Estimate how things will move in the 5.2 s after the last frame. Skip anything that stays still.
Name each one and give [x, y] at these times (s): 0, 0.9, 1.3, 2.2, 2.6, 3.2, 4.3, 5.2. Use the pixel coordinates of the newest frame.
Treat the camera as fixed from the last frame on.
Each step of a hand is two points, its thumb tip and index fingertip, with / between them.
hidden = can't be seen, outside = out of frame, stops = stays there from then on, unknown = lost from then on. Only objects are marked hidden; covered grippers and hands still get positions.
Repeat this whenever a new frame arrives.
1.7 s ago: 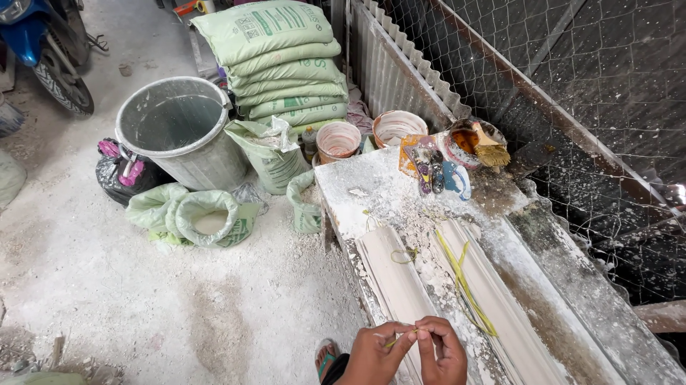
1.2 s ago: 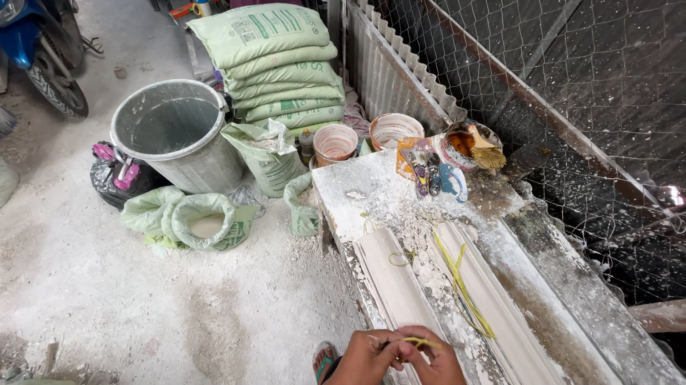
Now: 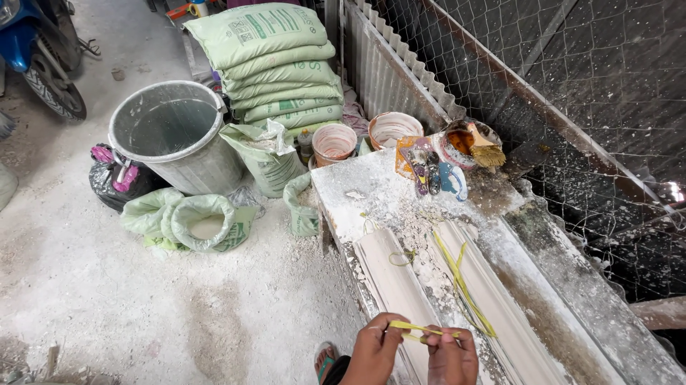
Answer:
yellow plastic strip: [418, 330] [414, 331] [426, 344] [423, 359] [390, 338] [423, 345] [420, 333] [418, 336]
left hand: [401, 329]/[407, 327] [385, 315]/[397, 320] [419, 365]/[422, 377] [408, 381]/[426, 384] [382, 315]/[391, 315] [413, 365]/[414, 372] [408, 343]/[401, 347] [405, 345]/[410, 357]
right hand: [444, 335]/[441, 331] [441, 347]/[447, 348] [441, 338]/[442, 338] [435, 344]/[436, 343] [400, 363]/[407, 363] [431, 329]/[432, 327] stops

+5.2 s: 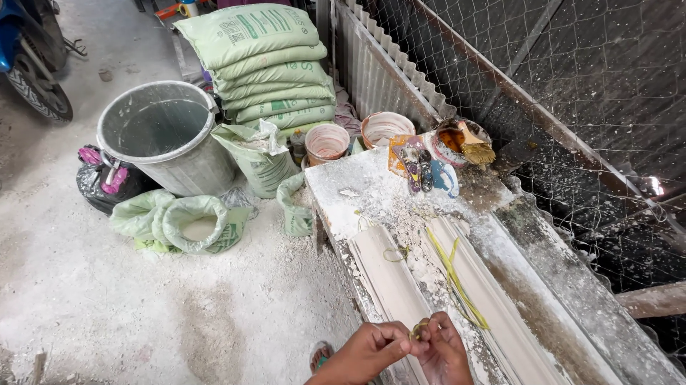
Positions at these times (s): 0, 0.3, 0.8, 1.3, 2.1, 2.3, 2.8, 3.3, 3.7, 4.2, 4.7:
yellow plastic strip: [418, 332] [404, 333] [400, 360] [379, 253] [386, 232] stops
yellow plastic strip: [456, 280] [456, 280] [456, 280] [442, 260] [461, 236] [449, 235] [465, 239] [469, 235] [477, 230] [471, 236] [424, 241]
left hand: [406, 341]/[411, 353] [399, 331]/[392, 337] [377, 361]/[375, 361] [374, 255]/[377, 258] [406, 282]/[407, 279] [437, 258]/[445, 270] [428, 243]/[432, 259] [438, 266]/[435, 282] [447, 272]/[447, 283] [442, 271]/[439, 278] [399, 268]/[406, 267]
right hand: [434, 326]/[432, 326] [419, 340]/[422, 340] [417, 364]/[419, 365] [445, 317]/[445, 314] [451, 285]/[451, 287] [437, 294]/[435, 296] [465, 312]/[461, 286] [474, 278]/[459, 280] [464, 271]/[445, 266] [453, 273]/[438, 276] [415, 293]/[409, 294]

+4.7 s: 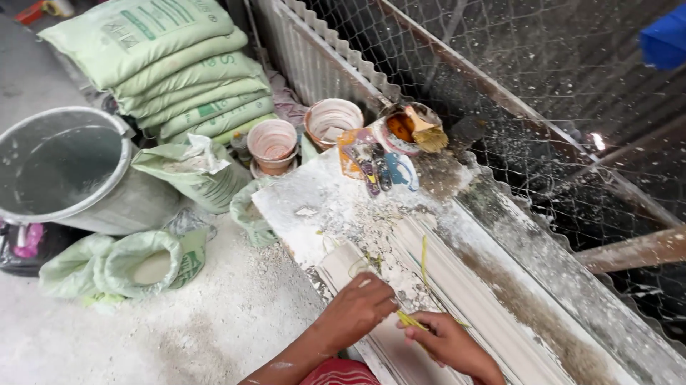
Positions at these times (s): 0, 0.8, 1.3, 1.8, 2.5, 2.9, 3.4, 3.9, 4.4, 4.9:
yellow plastic strip: [408, 320] [433, 276] [396, 295] [376, 310] [399, 297] [399, 303] [415, 305] [432, 306] [426, 301] [423, 310]
left hand: [386, 315]/[394, 312] [407, 303]/[406, 303] [403, 334]/[407, 324] [407, 354]/[413, 347] [405, 349]/[412, 340] [408, 352]/[412, 345] [417, 306]/[420, 310] [428, 297]/[424, 297] [418, 306]/[422, 301] [417, 309]/[418, 318]
right hand: [410, 326]/[404, 326] [418, 292]/[407, 287] [408, 314]/[400, 317] [414, 343]/[403, 342] [413, 327]/[406, 327] [414, 339]/[409, 348] [420, 310]/[423, 307] [432, 311]/[441, 308] [428, 308]/[429, 303] [418, 319]/[421, 308]

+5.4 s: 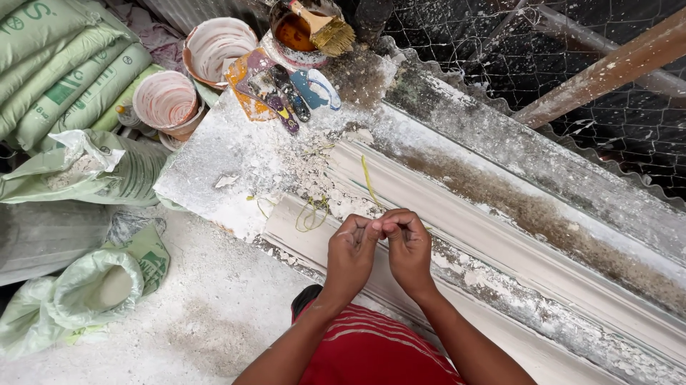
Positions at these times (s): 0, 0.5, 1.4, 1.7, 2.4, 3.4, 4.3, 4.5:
yellow plastic strip: [370, 231] [367, 229] [386, 250] [371, 236] [322, 245] [312, 247] [312, 232] [317, 226]
left hand: [376, 224]/[378, 230] [379, 229]/[376, 220] [365, 244]/[362, 259] [361, 235]/[369, 225] [327, 215]/[335, 209] [300, 232]/[295, 227] [296, 221]/[293, 211] [306, 221]/[302, 216]
right hand: [387, 224]/[385, 225] [391, 217]/[390, 217] [403, 243]/[401, 248] [392, 222]/[383, 224] [353, 254]/[356, 250] [345, 245]/[346, 243] [332, 233]/[331, 229] [334, 221]/[334, 217]

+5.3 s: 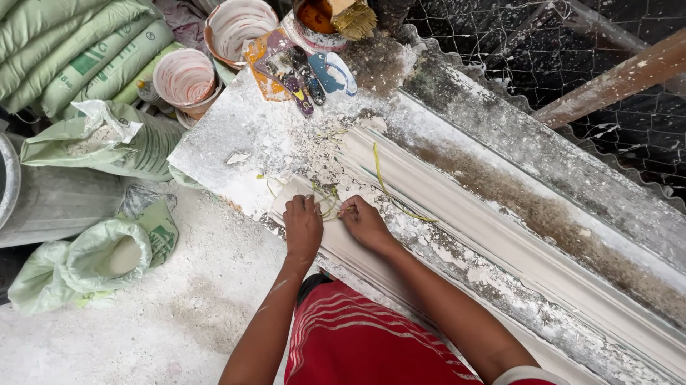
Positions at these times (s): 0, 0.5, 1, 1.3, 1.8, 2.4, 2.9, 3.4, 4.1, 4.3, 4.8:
yellow plastic strip: [331, 214] [339, 209] [372, 214] [384, 234] [376, 238] stops
yellow plastic strip: [386, 192] [386, 192] [386, 192] [386, 192] [386, 192] [405, 205] [473, 250] [596, 358] outside outside outside
thin yellow-green string loop: [327, 196] [336, 204] [371, 212] [381, 229] hidden hidden hidden hidden hidden hidden hidden
left hand: [319, 208]/[313, 199] [316, 208]/[316, 200] [366, 213]/[371, 204] [369, 225]/[372, 214] [367, 210]/[359, 199] [396, 186]/[392, 191] [452, 251]/[449, 249] [535, 328]/[525, 330] [563, 356]/[555, 360] [557, 353]/[548, 358] [556, 354]/[546, 351]
right hand: [342, 213]/[343, 209] [346, 216]/[350, 202] [376, 222]/[375, 214] [388, 235]/[393, 232] [408, 221]/[410, 214] [418, 235]/[410, 230] [483, 239]/[475, 238] [583, 330]/[564, 328] [580, 336]/[557, 316] [576, 334]/[552, 318] [572, 332]/[549, 318]

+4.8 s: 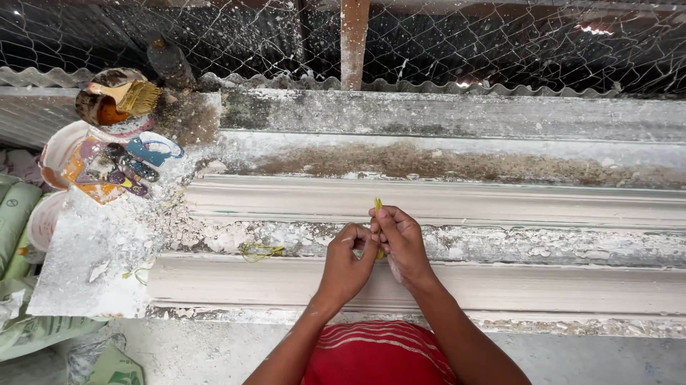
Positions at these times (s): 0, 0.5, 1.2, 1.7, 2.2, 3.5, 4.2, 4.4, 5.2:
yellow plastic strip: [378, 222] [380, 236] [386, 197] [354, 221] hidden [344, 227] [334, 230] [336, 224] [348, 233]
left hand: [374, 237]/[370, 240] [345, 235]/[354, 227] [358, 238]/[357, 235] [358, 270]/[364, 261] [355, 267]/[358, 271] [343, 237]/[343, 227] [330, 232]/[337, 234] [336, 232]/[341, 233] [356, 237]/[350, 235]
right hand: [383, 213]/[371, 215] [374, 236]/[367, 231] [368, 220]/[355, 219] [368, 252]/[356, 252] [365, 270]/[358, 267] [352, 231]/[355, 226] [341, 239]/[336, 227] [344, 235]/[344, 228] [361, 227]/[362, 226]

